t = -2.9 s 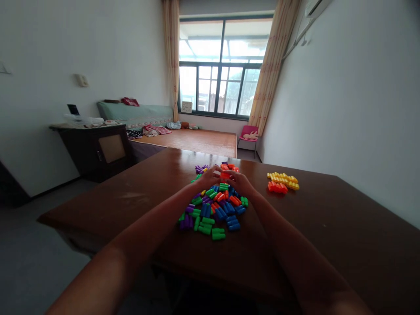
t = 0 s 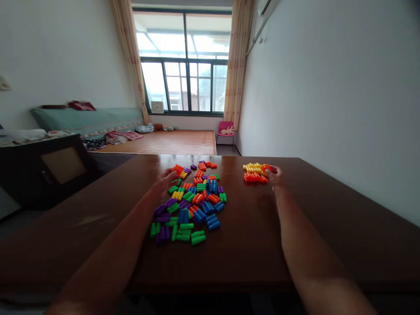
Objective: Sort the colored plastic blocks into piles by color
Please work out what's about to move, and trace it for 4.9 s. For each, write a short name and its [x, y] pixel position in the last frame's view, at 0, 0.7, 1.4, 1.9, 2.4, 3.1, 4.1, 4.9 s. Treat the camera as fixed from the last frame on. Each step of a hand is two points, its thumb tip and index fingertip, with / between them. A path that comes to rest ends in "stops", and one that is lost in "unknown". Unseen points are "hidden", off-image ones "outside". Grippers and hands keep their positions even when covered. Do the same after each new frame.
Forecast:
orange plastic block: [266, 167] [266, 178] [264, 178] [264, 178] [264, 178] hidden hidden hidden
orange plastic block: [178, 169] [187, 179] [199, 184] [222, 167] [272, 179] stops
left hand: [180, 172]/[178, 172] [187, 181]/[186, 178] [197, 192]/[197, 185] [194, 186]/[194, 183] [190, 182]/[190, 181] [189, 175]/[189, 174] [212, 179]/[215, 177] [226, 178]/[222, 176]
right hand: [264, 169]/[267, 169] [269, 171]/[271, 173] [204, 190]/[204, 183] [229, 172]/[231, 167] [274, 179]/[278, 182] [276, 174]/[276, 170] [273, 173]/[270, 168] [226, 179]/[224, 172]

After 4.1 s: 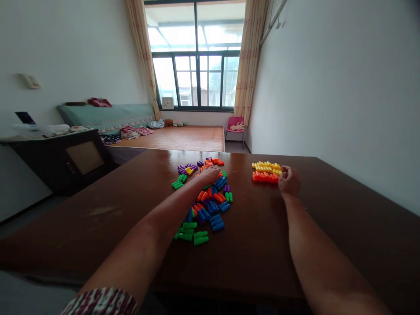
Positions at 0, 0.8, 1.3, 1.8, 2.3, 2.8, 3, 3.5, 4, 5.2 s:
orange plastic block: hidden [231, 175] [293, 186] [291, 182] [289, 178] [283, 181] stops
orange plastic block: hidden hidden hidden hidden hidden [202, 197] [202, 197] [252, 191] [256, 188] [254, 185]
left hand: [218, 177]/[222, 175] [232, 178]/[228, 174] [173, 169]/[173, 167] [156, 177]/[156, 173] [160, 178]/[160, 175] [184, 186]/[186, 184] [190, 195]/[194, 193] [187, 190]/[190, 189] stops
right hand: [285, 174]/[282, 168] [233, 178]/[230, 170] [292, 182]/[293, 180] unknown

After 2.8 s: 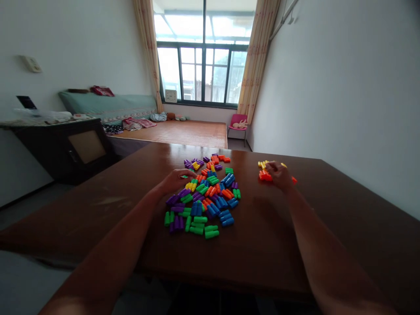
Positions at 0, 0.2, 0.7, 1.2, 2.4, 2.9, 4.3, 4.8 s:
orange plastic block: [211, 192] [211, 192] [260, 189] [263, 186] [263, 182] stops
orange plastic block: hidden hidden hidden hidden [228, 174] [271, 175] [268, 183] [268, 183]
orange plastic block: hidden hidden hidden hidden [221, 188] [221, 188] [224, 188] [279, 181]
left hand: [194, 180]/[195, 178] [200, 189]/[203, 187] [195, 185]/[198, 183] [193, 181]/[195, 181] [192, 183]/[196, 183] [193, 183]/[196, 182] [196, 186]/[200, 186] [196, 185]/[199, 186]
right hand: [267, 168]/[266, 167] [231, 192]/[232, 189] [259, 182]/[256, 183] [265, 189]/[264, 185] [231, 179]/[230, 173] [263, 178]/[270, 177] [225, 191]/[221, 183] [279, 185]/[282, 181]

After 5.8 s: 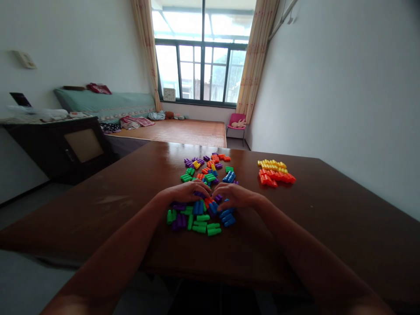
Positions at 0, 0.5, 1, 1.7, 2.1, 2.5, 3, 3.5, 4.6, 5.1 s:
orange plastic block: [209, 201] [209, 194] [203, 187] [202, 181] [220, 181] [291, 179] [283, 181] [282, 185] stops
purple plastic block: hidden hidden [213, 190] [222, 185] [221, 187] [221, 187] [221, 187] [221, 187] hidden hidden
pile of mixed colored blocks: [205, 196] [205, 196] [205, 196] [205, 196] [205, 196] [205, 196] [205, 196] [209, 186] [213, 178] [210, 179]
left hand: [204, 200]/[212, 200] [207, 196]/[209, 195] [205, 194]/[211, 184] [204, 187]/[211, 175] [210, 189]/[217, 178] [196, 171]/[199, 169] [204, 180]/[208, 179] [229, 229]/[240, 221] [209, 199]/[210, 188] [191, 178]/[193, 182]
right hand: [221, 208]/[215, 199] [222, 200]/[217, 193] [228, 196]/[221, 189] [220, 185]/[220, 180] [225, 180]/[227, 175] [292, 177]/[297, 179] [282, 177]/[285, 182] [278, 170]/[278, 174] [242, 178]/[244, 187] [246, 175]/[247, 185]

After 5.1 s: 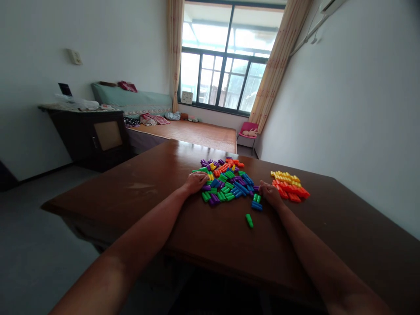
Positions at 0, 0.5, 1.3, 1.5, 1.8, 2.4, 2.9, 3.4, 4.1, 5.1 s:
blue plastic block: [257, 207] [257, 207] [257, 207] [257, 207] [257, 207] [255, 203] [269, 200] [282, 202] stops
left hand: [208, 177]/[209, 181] [206, 179]/[208, 179] [208, 177]/[206, 183] [210, 179]/[208, 183] [209, 173]/[208, 175] [198, 171]/[200, 171] stops
right hand: [260, 182]/[260, 192] [262, 185]/[259, 191] [262, 210]/[256, 194] [254, 200]/[252, 193] [254, 195]/[253, 195] [253, 210]/[252, 202] [268, 205]/[270, 201] [279, 206]/[286, 205] stops

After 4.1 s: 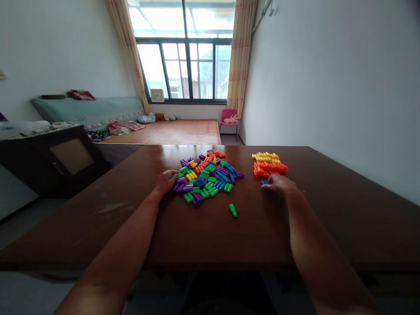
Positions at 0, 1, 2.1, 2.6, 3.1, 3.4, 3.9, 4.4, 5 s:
blue plastic block: hidden hidden [225, 181] [248, 169] [274, 185] stops
left hand: [177, 174]/[180, 174] [178, 175]/[180, 174] [178, 175]/[181, 175] [178, 175]/[181, 175] [179, 176]/[181, 175] [179, 176]/[181, 176] [179, 176]/[181, 176] [179, 176]/[181, 176] [194, 173]/[198, 170]
right hand: [263, 186]/[269, 185] [263, 188]/[268, 185] [226, 186]/[223, 178] [252, 171]/[249, 164] [273, 180]/[271, 178] [270, 188]/[271, 182] [249, 175]/[245, 170] [233, 178]/[231, 175] [232, 177]/[231, 173]

